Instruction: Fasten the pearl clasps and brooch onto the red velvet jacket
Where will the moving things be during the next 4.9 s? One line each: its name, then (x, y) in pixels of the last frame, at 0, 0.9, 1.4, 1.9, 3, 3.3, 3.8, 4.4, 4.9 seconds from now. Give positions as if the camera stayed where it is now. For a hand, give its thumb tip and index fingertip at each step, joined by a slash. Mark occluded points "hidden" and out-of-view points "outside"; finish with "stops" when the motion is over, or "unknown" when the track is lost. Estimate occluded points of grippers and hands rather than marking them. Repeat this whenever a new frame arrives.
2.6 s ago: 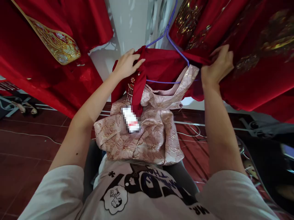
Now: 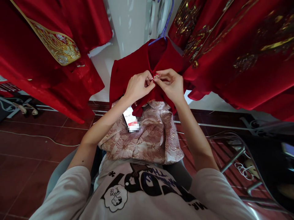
left hand: (153, 82)/(154, 80) (152, 92)/(161, 87) (149, 92)/(150, 87) (150, 92)/(149, 88) unknown
right hand: (152, 79)/(156, 74) (150, 89)/(156, 74) (171, 100)/(171, 97) (186, 84)/(182, 81) (163, 88)/(168, 82) (156, 98)/(157, 93) (148, 96)/(140, 92) (139, 96)/(136, 93) (137, 96)/(135, 93)

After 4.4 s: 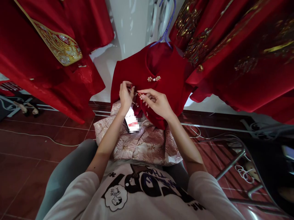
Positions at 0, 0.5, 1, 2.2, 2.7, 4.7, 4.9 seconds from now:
right hand: (140, 97)/(137, 94) (138, 97)/(136, 94) (137, 96)/(135, 93) (137, 90)/(136, 90) (137, 89)/(137, 89) (150, 109)/(153, 104) (151, 108)/(151, 103)

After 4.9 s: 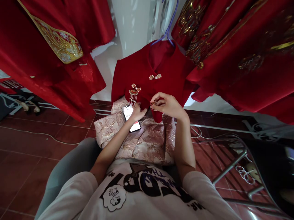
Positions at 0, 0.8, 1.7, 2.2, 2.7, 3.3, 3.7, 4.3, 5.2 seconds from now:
left hand: (146, 109)/(141, 104) (140, 104)/(140, 102) (141, 106)/(142, 103) (142, 107)/(143, 105) (141, 106)/(143, 105) (141, 107)/(143, 106) stops
right hand: (151, 107)/(152, 103) (143, 104)/(142, 102) (143, 104)/(142, 103) (144, 104)/(143, 103) (144, 105)/(143, 103) (144, 105)/(142, 104) (146, 107)/(143, 104) (144, 108)/(145, 104) (144, 108)/(143, 106)

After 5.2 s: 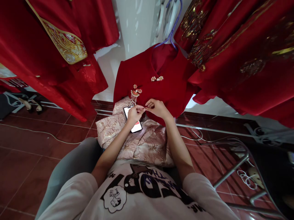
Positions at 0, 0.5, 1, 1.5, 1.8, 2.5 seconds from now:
left hand: (144, 110)/(144, 109) (144, 109)/(143, 103) (139, 88)/(140, 90) (138, 91)/(140, 91) (153, 87)/(152, 94) (157, 77)/(159, 79)
right hand: (146, 109)/(146, 107) (147, 112)/(147, 109) (148, 113)/(149, 109) (149, 114)/(149, 110) stops

